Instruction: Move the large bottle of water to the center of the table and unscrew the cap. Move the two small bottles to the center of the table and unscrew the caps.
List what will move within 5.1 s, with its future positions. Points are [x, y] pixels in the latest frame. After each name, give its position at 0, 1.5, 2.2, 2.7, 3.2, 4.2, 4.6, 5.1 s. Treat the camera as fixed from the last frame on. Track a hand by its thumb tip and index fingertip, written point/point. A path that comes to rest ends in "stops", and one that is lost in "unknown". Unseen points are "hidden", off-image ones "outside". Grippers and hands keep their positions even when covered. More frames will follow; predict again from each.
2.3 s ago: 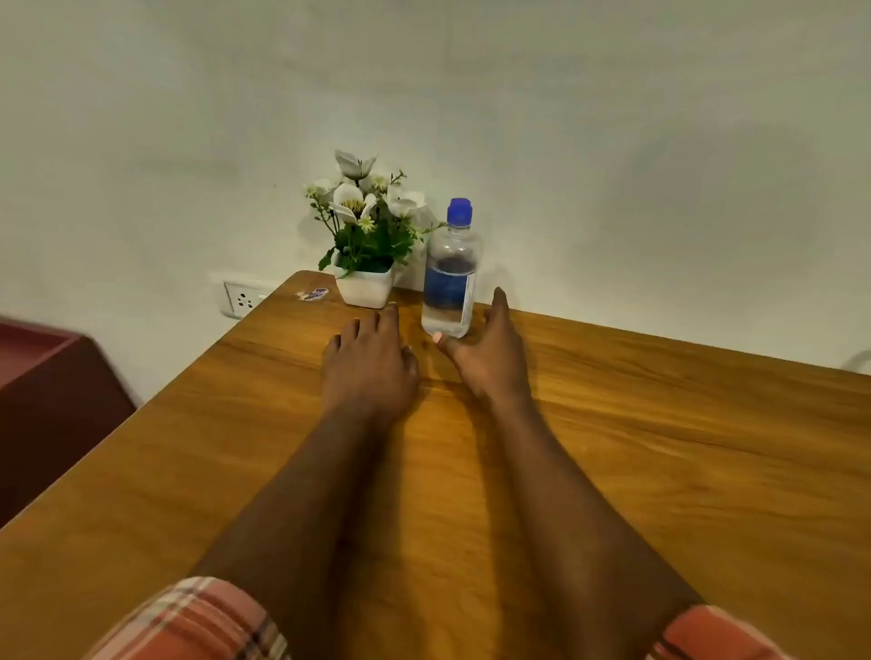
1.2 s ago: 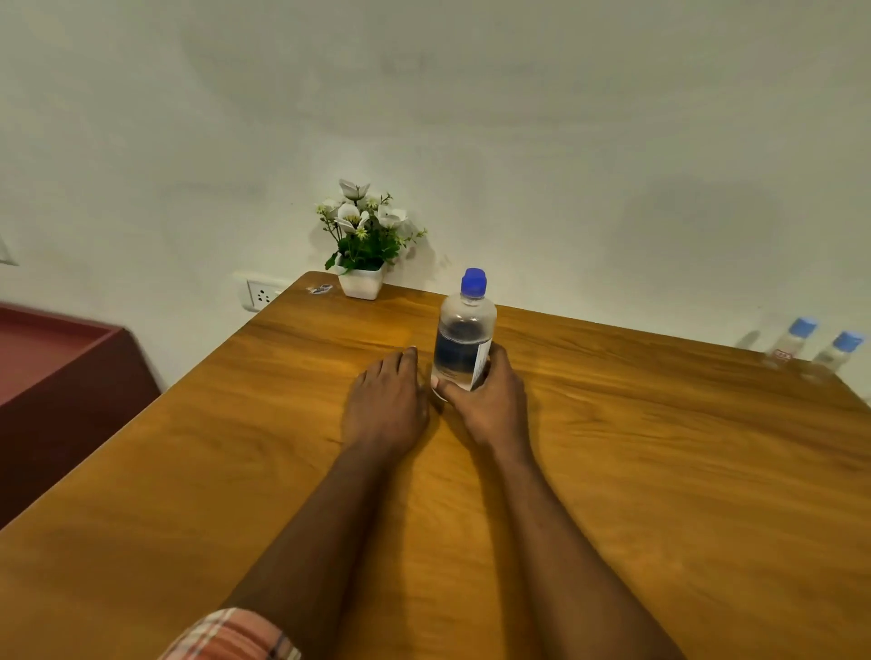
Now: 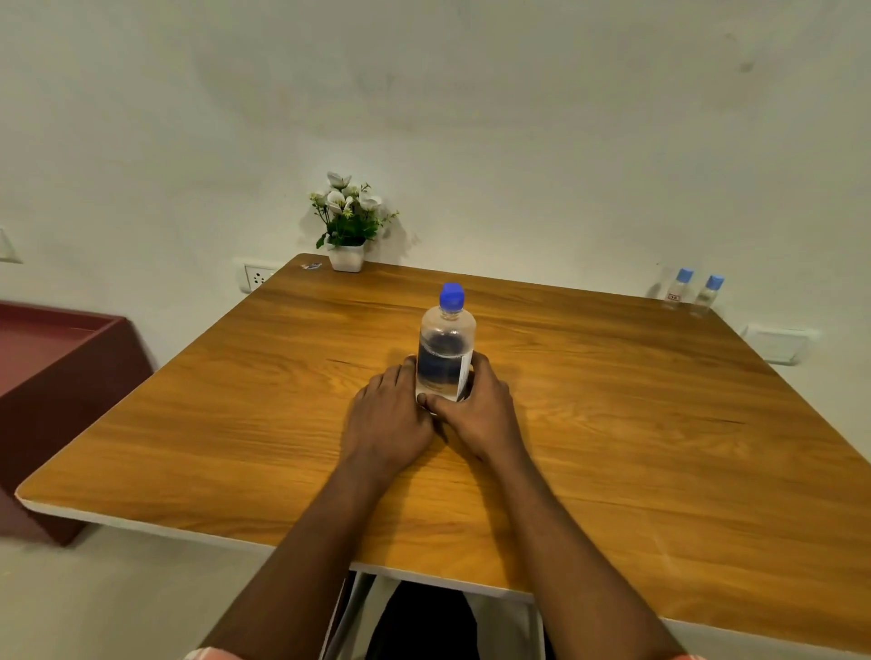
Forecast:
large clear water bottle: [445, 355] [445, 361] [431, 349] [418, 346] [425, 356] stops
dark blue bottle cap: [452, 297] [454, 300] [474, 308] [458, 379] stops
left hand: [427, 401]/[411, 350] [457, 395]/[416, 343] [443, 384]/[403, 339] [434, 395]/[392, 342] [440, 440]/[424, 398] [637, 349]/[625, 334] [641, 314]/[630, 304] [638, 307]/[628, 300]
right hand: [418, 396]/[452, 353] [432, 295]/[461, 292] [471, 321]/[468, 291] [453, 388]/[463, 364] [475, 407]/[509, 354] [668, 341]/[687, 323] [664, 303]/[678, 300] [664, 296]/[676, 296]

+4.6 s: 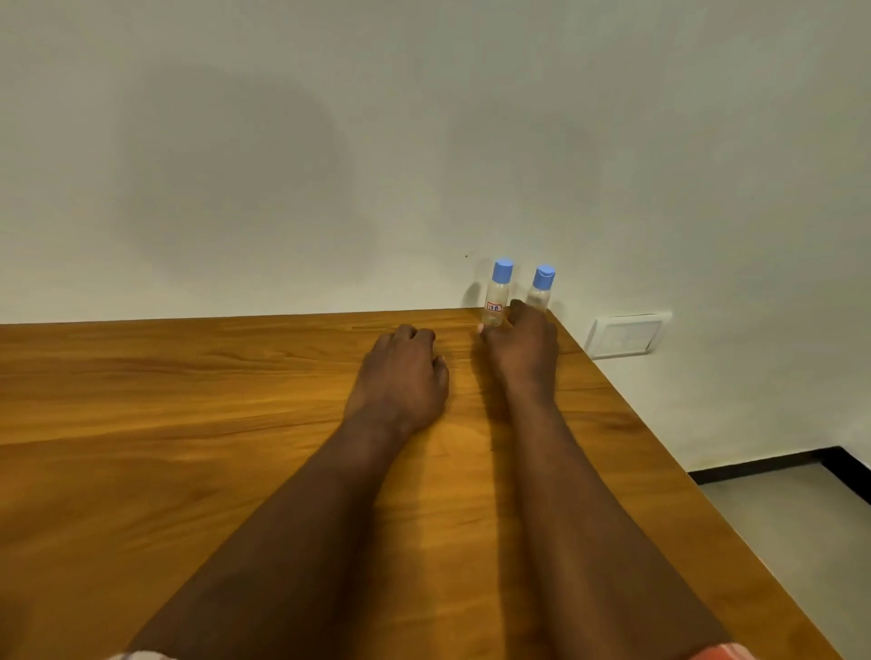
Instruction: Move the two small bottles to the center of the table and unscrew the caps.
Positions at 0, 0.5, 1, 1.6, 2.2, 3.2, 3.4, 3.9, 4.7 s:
small clear bottle: [495, 302] [491, 299] [475, 374] outside outside outside outside outside outside
small light blue cap: [502, 271] [496, 272] [479, 335] [303, 657] outside outside outside outside outside
left hand: [443, 352]/[430, 331] [441, 336]/[429, 322] [419, 408]/[413, 391] outside outside outside outside outside outside
right hand: [481, 319]/[501, 308] [482, 305]/[500, 301] [461, 378]/[479, 371] outside outside outside outside outside outside

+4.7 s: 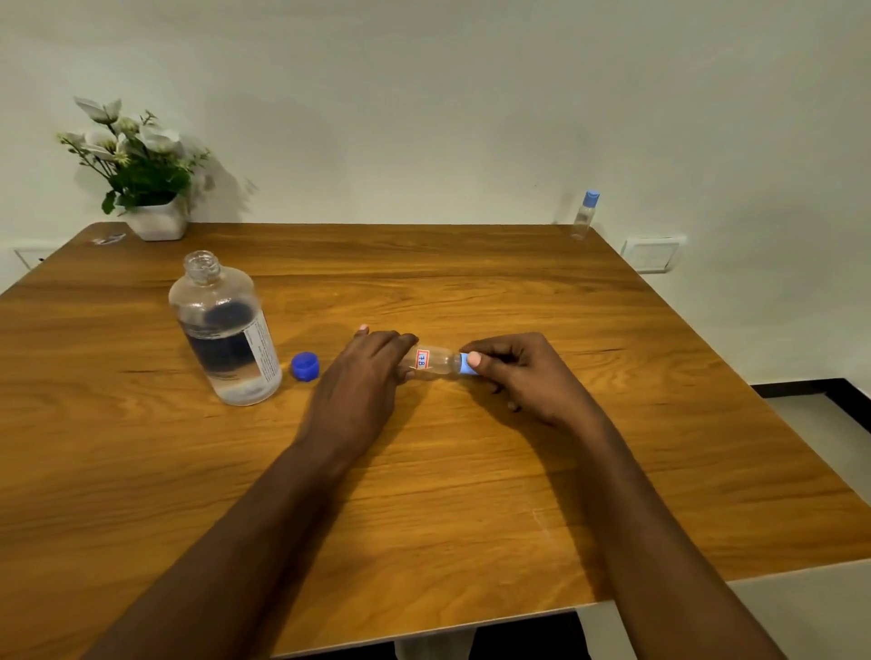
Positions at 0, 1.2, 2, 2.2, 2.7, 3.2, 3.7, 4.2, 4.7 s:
small clear bottle: [433, 361] [414, 317] stops
small light blue cap: [468, 363] [458, 326] [446, 331] stops
small clear bottle: [582, 222] [582, 222] [582, 222] [582, 222] [582, 222] [582, 222] [582, 222] [585, 233] [582, 309]
small light blue cap: [591, 199] [591, 199] [591, 199] [591, 199] [591, 199] [591, 199] [591, 199] [591, 209] [593, 277]
left hand: [406, 372]/[414, 336] [421, 332]/[410, 322] [410, 369]/[371, 324] [414, 387]/[387, 347] [512, 392]/[504, 366] [576, 311]/[560, 303] [565, 243]/[551, 240] [563, 250]/[555, 247] [565, 325]/[559, 321]
right hand: [470, 354]/[459, 352] [451, 334]/[460, 316] [449, 336]/[487, 286] [457, 341]/[487, 302] [549, 375]/[564, 343] [595, 297]/[611, 278] [570, 233]/[598, 220] [569, 243]/[583, 233] [568, 312]/[573, 308]

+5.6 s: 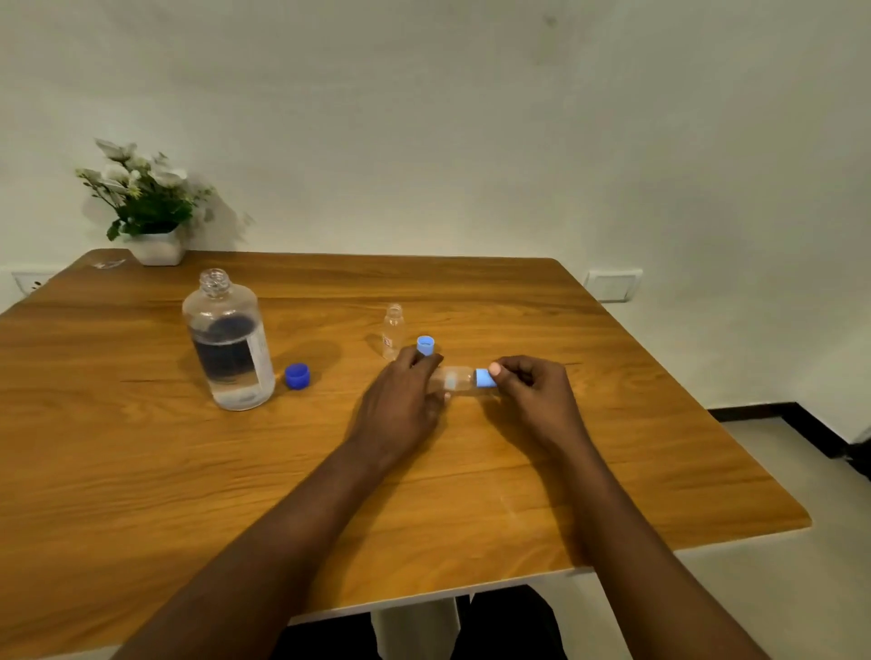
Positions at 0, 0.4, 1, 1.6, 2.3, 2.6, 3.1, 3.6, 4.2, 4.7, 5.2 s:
small clear bottle: [453, 380] [457, 371] [455, 369] [458, 373] [468, 370] [480, 359] [497, 358] stops
small light blue cap: [486, 377] [487, 360] [487, 365] [490, 373] [505, 362] [522, 355] [530, 361] stops
left hand: [445, 389]/[441, 349] [453, 378]/[444, 353] [446, 376]/[440, 350] [447, 379]/[444, 349] [464, 389]/[457, 362] [482, 378]/[469, 356] [501, 373]/[491, 352] [478, 391]/[467, 352] [426, 406]/[417, 374] [355, 379]/[350, 349] [358, 374]/[352, 348]
right hand: [491, 364]/[485, 367] [487, 361]/[485, 350] [498, 343]/[493, 363] [493, 346]/[483, 375] [499, 379]/[499, 338] [512, 364]/[520, 339] [524, 369]/[543, 336] [535, 370]/[559, 344] [445, 396]/[448, 379] [384, 354]/[397, 332] [373, 356]/[393, 336]

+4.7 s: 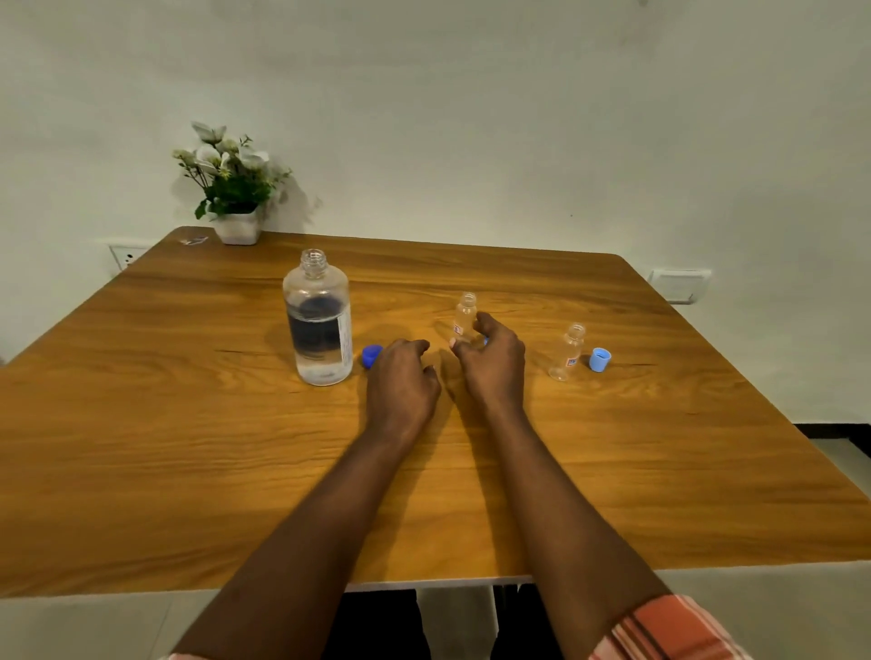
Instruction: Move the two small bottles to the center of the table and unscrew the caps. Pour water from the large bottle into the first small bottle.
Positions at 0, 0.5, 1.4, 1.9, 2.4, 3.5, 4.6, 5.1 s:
small clear bottle: [463, 321] [453, 328] [399, 362] [390, 352] [393, 343] [390, 348] stops
left hand: [427, 363]/[422, 333] [430, 358]/[424, 332] [328, 383]/[281, 343] [348, 356]/[299, 297] [346, 350]/[306, 289] [294, 349]/[284, 288] [272, 336]/[274, 281] [262, 337]/[272, 279]
right hand: [455, 340]/[467, 319] [444, 341]/[462, 323] [388, 380]/[407, 348] [397, 374]/[397, 343] [386, 369]/[391, 340] [384, 372]/[386, 341] [385, 377]/[381, 358] [384, 378]/[380, 362]

